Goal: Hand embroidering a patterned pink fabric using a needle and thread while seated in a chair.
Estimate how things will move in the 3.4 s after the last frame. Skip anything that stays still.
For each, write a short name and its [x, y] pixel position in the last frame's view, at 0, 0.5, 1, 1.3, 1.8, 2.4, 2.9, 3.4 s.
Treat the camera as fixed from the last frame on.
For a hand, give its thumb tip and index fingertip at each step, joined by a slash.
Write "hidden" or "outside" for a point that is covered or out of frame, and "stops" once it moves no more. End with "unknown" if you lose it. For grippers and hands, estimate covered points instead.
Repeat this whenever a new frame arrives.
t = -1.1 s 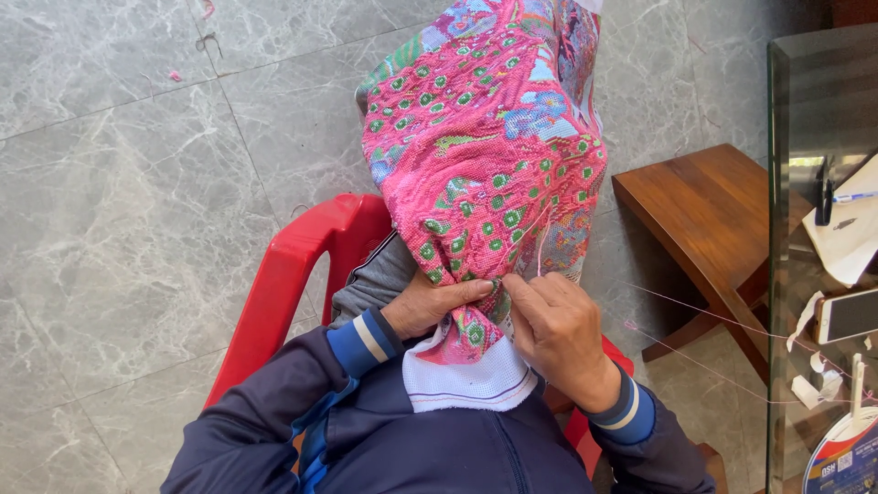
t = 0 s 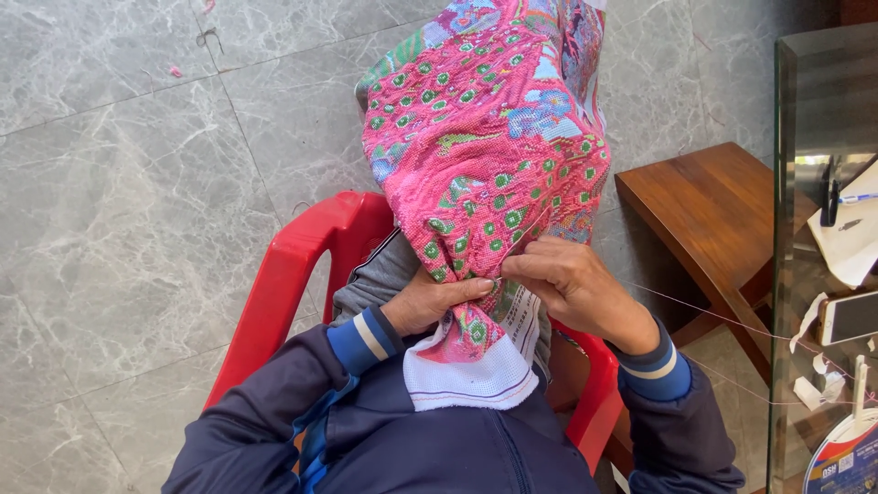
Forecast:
sewing needle with thread: [498, 280] [497, 280] [502, 278] [503, 276] [501, 318] [505, 303] [508, 291] hidden
left hand: [493, 278]/[494, 251] [491, 277]/[494, 251] [496, 291]/[500, 253] [497, 296]/[501, 257] stops
right hand: [513, 271]/[493, 274] [510, 271]/[500, 277] [515, 273]/[507, 268] [516, 284]/[503, 272] [506, 371]/[493, 358] [603, 373]/[592, 369] [520, 301]/[511, 289] [510, 298]/[509, 291]

